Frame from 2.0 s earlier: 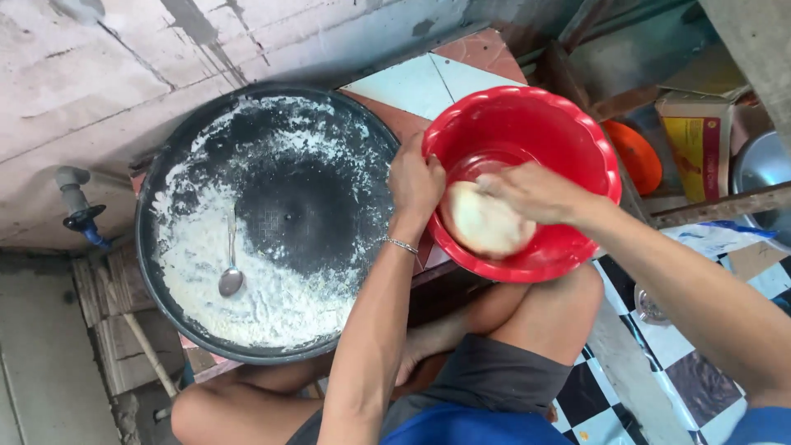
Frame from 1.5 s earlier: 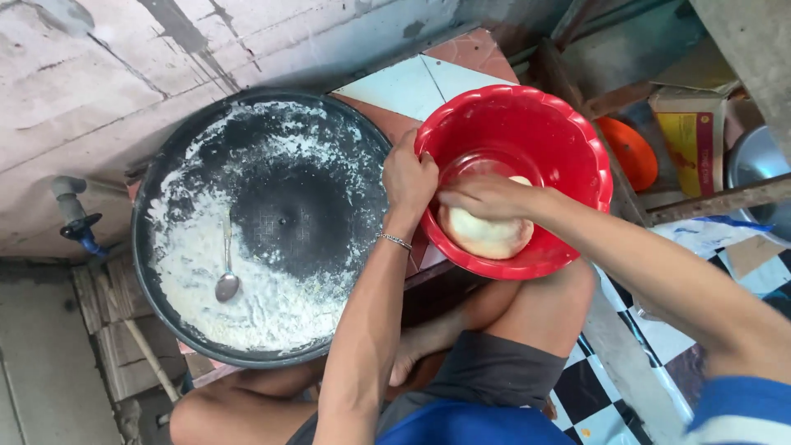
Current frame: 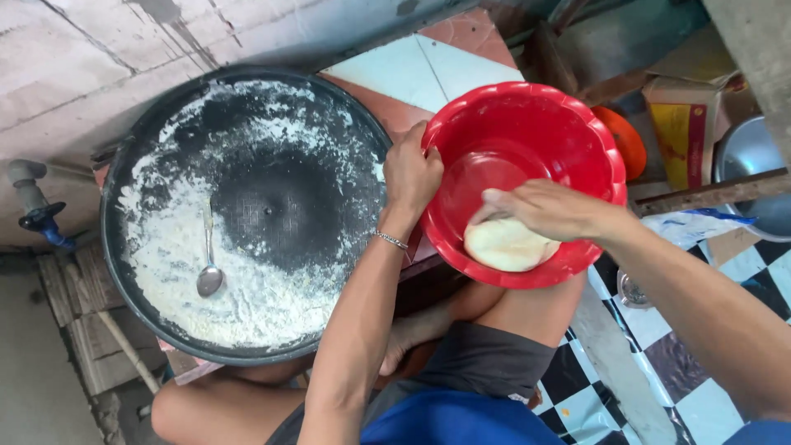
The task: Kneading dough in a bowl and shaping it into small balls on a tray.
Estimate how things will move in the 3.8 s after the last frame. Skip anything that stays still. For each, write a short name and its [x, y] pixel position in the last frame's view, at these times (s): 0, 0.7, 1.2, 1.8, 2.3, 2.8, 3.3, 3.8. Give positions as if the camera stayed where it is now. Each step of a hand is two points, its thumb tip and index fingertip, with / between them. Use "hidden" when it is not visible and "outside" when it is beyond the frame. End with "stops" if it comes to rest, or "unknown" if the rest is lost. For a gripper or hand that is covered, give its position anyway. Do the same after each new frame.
red plastic bowl: [523, 185] [522, 174] [507, 179] [502, 167] [501, 173] [504, 169] [514, 178] [513, 183]
large lump of dough: [509, 240] [504, 208] [514, 224] [502, 203] [486, 212] [485, 210] [495, 215] [491, 229]
left hand: [438, 150]/[434, 125] [437, 144]/[431, 117] [425, 155]/[420, 128] [419, 153]/[412, 131] [418, 157]/[409, 135] [420, 157]/[411, 134] [428, 161]/[421, 139] [429, 158]/[423, 137]
right hand: [486, 190]/[481, 230] [437, 204]/[468, 200] [501, 220]/[510, 240] [527, 161]/[511, 157] [456, 192]/[476, 193] [453, 156]/[472, 162] [480, 157]/[479, 139] [471, 249]/[468, 208]

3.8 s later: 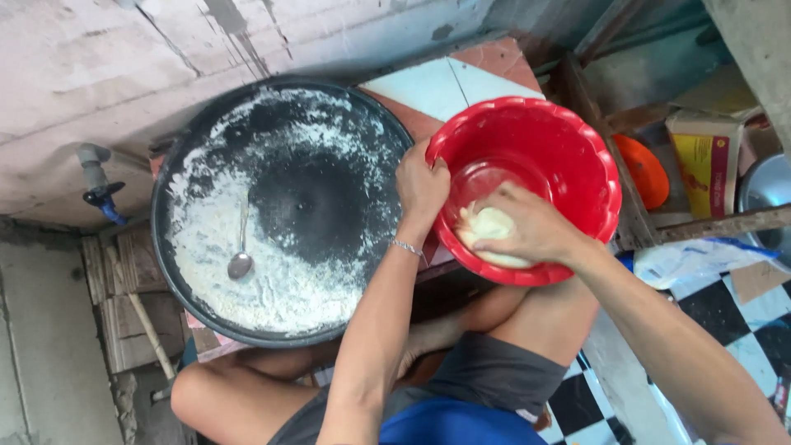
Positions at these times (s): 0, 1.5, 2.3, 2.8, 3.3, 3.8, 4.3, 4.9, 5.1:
large lump of dough: [497, 231] [505, 209] [505, 209] [497, 221] [506, 233] [505, 225] [505, 204] [498, 198] [494, 195]
right hand: [477, 250]/[477, 211] [641, 72]/[618, 69] [489, 141]/[469, 131] [452, 191]/[463, 181] [454, 218]/[464, 227] [500, 233]/[501, 201] [515, 124]/[494, 123] [518, 142]/[529, 174] [499, 145]/[515, 154]

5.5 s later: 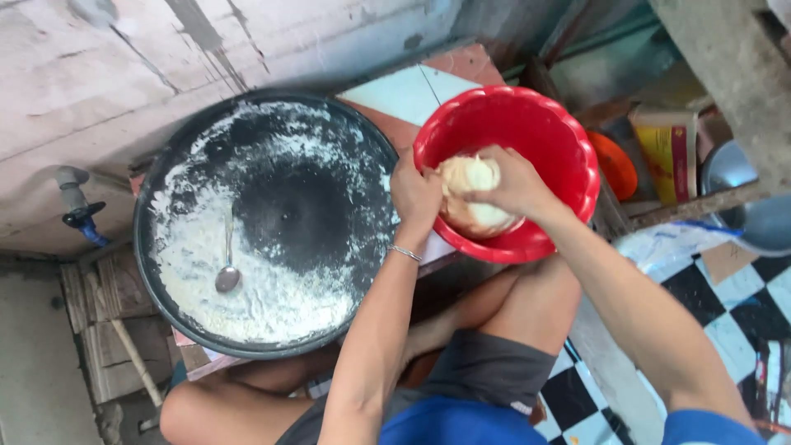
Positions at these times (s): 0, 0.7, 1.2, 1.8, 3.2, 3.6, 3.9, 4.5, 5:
red plastic bowl: [507, 174] [512, 179] [510, 179] [509, 180] [506, 166] [511, 179] [508, 181] [512, 184] [506, 196]
large lump of dough: [477, 194] [524, 127] [491, 189] [492, 205] [479, 186] [497, 188] [495, 193] [489, 196] [488, 205]
left hand: [429, 167]/[426, 152] [428, 167]/[421, 134] [433, 162]/[424, 138] [431, 167]/[424, 144] [431, 166]/[423, 151] [434, 170]/[431, 156] [434, 163]/[425, 144] [436, 165]/[428, 142] [431, 174]/[429, 158]
right hand: [465, 199]/[480, 157] [565, 152]/[536, 93] [563, 87]/[553, 77] [443, 201]/[446, 155] [452, 133]/[465, 136] [437, 176]/[437, 164] [433, 171]/[436, 164] [452, 192]/[480, 205] [463, 138]/[490, 141]

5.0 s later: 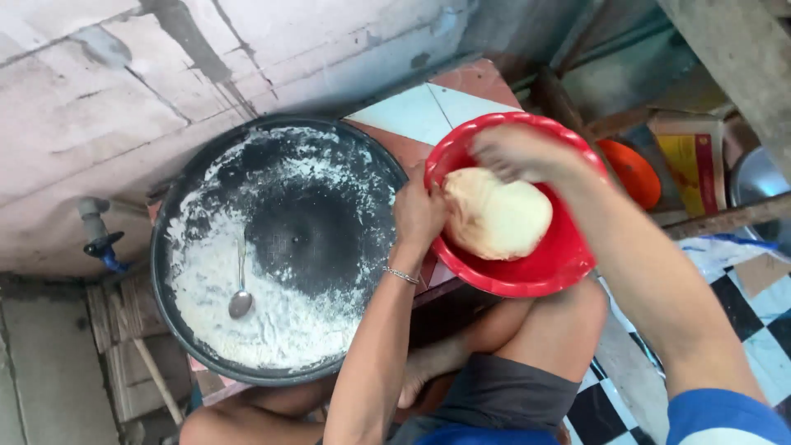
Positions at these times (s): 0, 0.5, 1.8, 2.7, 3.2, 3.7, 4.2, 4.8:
red plastic bowl: [515, 204] [518, 185] [523, 189] [523, 189] [523, 189] [523, 189] [523, 189] [514, 189]
large lump of dough: [497, 214] [493, 198] stops
metal spoon: [241, 283] [241, 283] [241, 283] [229, 271] [300, 235] [364, 209] [457, 195] [487, 180]
left hand: [437, 184]/[435, 167] [439, 168]/[433, 144] [332, 198]/[316, 184] [220, 295]/[212, 309] [311, 284]/[303, 292] [239, 342]/[219, 345] [287, 300]/[287, 321] [429, 205]/[406, 181]
right hand: [469, 145]/[497, 149] [492, 228]/[517, 217] [480, 208]/[479, 206] [362, 315]/[350, 309] [300, 249]/[293, 267] [383, 234]/[374, 207] [495, 234]/[479, 221] [500, 196]/[484, 172]

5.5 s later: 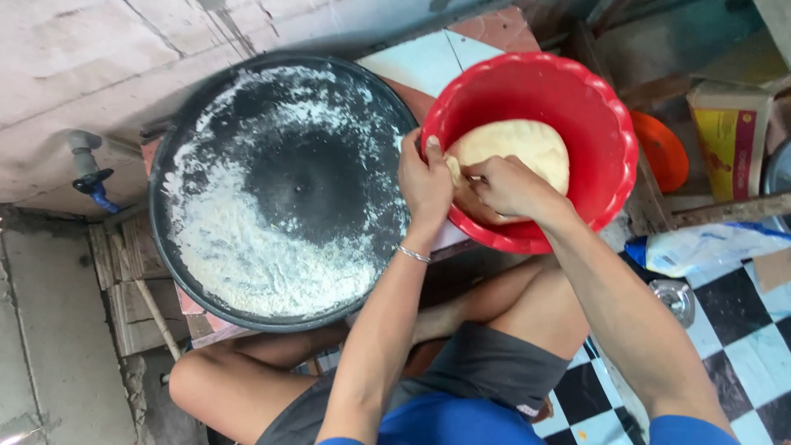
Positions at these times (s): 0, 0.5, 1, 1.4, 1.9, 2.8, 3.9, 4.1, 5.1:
metal spoon: [475, 180] [505, 220] [521, 215] [525, 204] [520, 217] [484, 198] [496, 203] [506, 205] [525, 214]
small dough ball: hidden hidden hidden hidden [479, 157] [468, 136] [471, 157] [462, 151] hidden
left hand: [434, 140]/[424, 129] [433, 143]/[424, 133] [459, 198]/[469, 188] [456, 189]/[466, 174] [475, 165]/[483, 144] [460, 144]/[456, 127] [488, 112]/[485, 130] [474, 128]/[475, 110] [348, 163]/[422, 134]
right hand: [479, 184]/[468, 183] [497, 218]/[489, 227] [511, 211]/[489, 201] [537, 204]/[512, 189] [536, 224]/[509, 207] [476, 204]/[464, 180] [515, 215]/[497, 201] [527, 217]/[514, 204] [403, 177]/[388, 132]

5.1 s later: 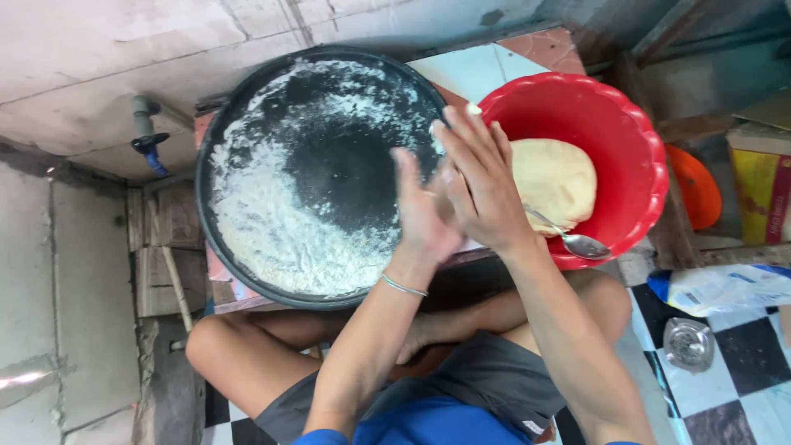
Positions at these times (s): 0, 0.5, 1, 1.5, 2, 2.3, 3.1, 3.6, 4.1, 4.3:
small dough ball: hidden hidden [359, 253] [329, 253] [358, 258] [362, 261] [349, 262] [314, 269] [284, 276] [282, 268]
left hand: [392, 152]/[465, 134] [310, 213]/[339, 167] [274, 251]/[338, 186] [319, 223]/[336, 203] [356, 234]/[342, 194] [361, 237]/[352, 197] [272, 255]/[324, 198] [349, 249]/[370, 223] [224, 270]/[261, 225] [218, 265]/[257, 217]
right hand: [444, 169]/[436, 126] [335, 286]/[291, 249] [356, 243]/[325, 201] [390, 276]/[366, 277] [390, 239]/[377, 211] [387, 235]/[375, 202] [342, 253]/[301, 220] [337, 297]/[297, 250] [340, 272]/[333, 258] [360, 276]/[334, 262]

